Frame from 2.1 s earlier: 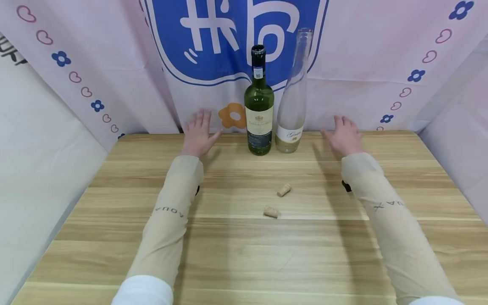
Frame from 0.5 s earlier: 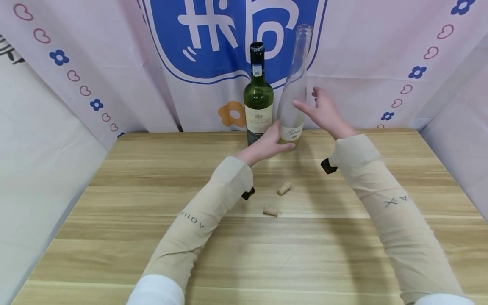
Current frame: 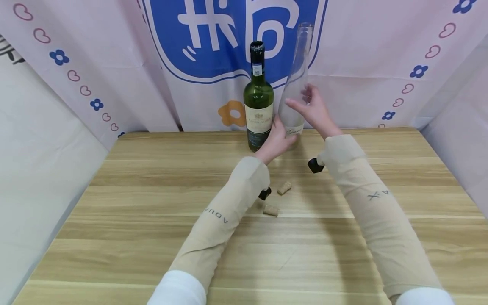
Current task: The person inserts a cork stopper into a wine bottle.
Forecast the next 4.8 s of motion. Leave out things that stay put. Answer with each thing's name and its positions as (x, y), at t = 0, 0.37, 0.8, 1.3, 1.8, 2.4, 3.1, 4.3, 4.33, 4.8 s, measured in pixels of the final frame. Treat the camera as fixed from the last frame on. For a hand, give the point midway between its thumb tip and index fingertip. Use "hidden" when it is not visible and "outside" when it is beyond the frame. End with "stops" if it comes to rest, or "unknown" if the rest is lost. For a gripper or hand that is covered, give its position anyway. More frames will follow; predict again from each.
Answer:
clear glass wine bottle: (294, 97) (295, 95) (301, 94) (318, 91) (335, 110) (352, 150) (346, 171) (342, 174) stops
left hand: (280, 123) (280, 123) (285, 120) (298, 124) (310, 143) (323, 184) (321, 197) (272, 209) (270, 210) (263, 210)
right hand: (291, 91) (287, 92) (292, 94) (306, 93) (316, 109) (328, 143) (323, 163) stops

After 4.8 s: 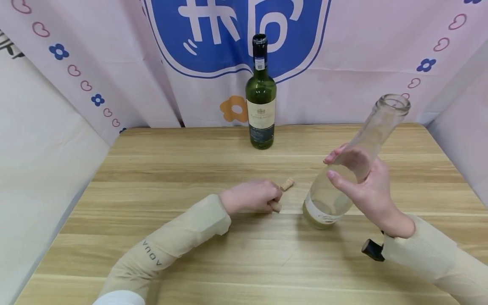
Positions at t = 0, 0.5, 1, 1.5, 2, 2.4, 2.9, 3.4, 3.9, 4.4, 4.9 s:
tan cork stopper: (274, 206) (286, 182) (302, 155) (315, 119) (338, 92) (375, 73) (407, 83) (404, 92) (405, 97) (406, 98) (403, 94)
left hand: (265, 207) (282, 186) (298, 155) (314, 116) (339, 84) (379, 62) (416, 74) (407, 89) (407, 94) (406, 98) (384, 108)

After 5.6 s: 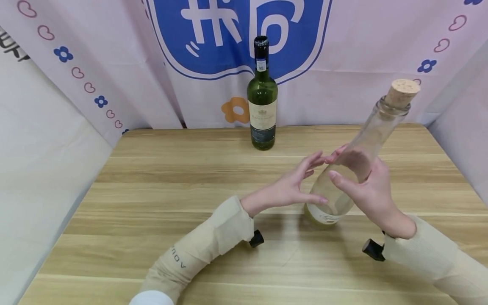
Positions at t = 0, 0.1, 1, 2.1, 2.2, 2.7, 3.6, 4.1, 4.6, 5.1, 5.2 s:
clear glass wine bottle: (348, 171) (349, 171) (350, 160) (331, 86) (325, 86) (312, 86) (303, 92) stops
tan cork stopper: (401, 93) (402, 93) (407, 74) hidden hidden (335, 8) (317, 18) stops
left hand: (317, 174) (317, 183) (326, 192) (310, 121) (307, 119) (298, 116) (290, 123) (273, 148) (248, 145) (252, 126) (253, 124)
right hand: (326, 164) (326, 164) (325, 153) (315, 72) (313, 75) (303, 77) (296, 87) (294, 130) (276, 144) (258, 111) (257, 107)

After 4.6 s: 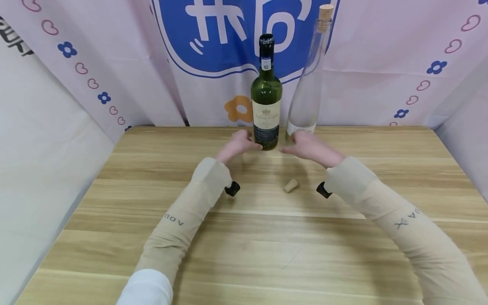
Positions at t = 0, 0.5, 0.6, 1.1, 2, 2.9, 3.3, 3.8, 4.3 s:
green glass wine bottle: (266, 97) (266, 97) (266, 96) (267, 96) (268, 95) (266, 131) (262, 157) (264, 173) (262, 177)
left hand: (251, 144) (255, 125) (256, 124) (263, 121) (263, 124) (261, 161) (259, 182) (259, 193) (261, 198)
right hand: (279, 144) (262, 110) (261, 107) (262, 99) (258, 99) (252, 132) (251, 157) (252, 173) (253, 178)

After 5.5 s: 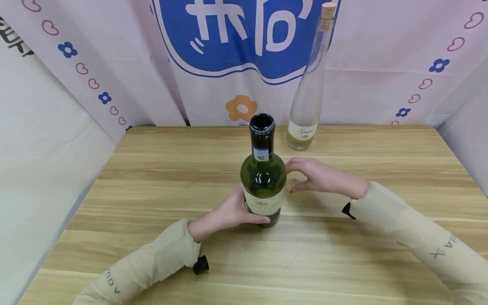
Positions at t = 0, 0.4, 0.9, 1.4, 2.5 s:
tan cork stopper: (291, 186) (290, 185) (291, 184) (294, 168) (298, 125)
right hand: (280, 183) (283, 186) (284, 184) (286, 169) (285, 124)

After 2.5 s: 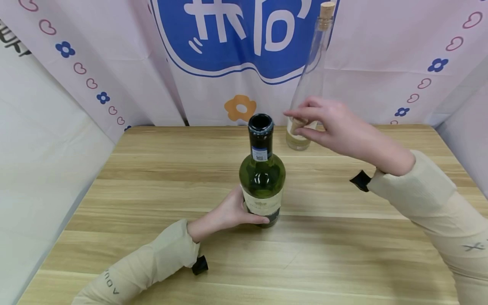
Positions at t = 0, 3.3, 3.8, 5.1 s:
tan cork stopper: (297, 125) (260, 114) stops

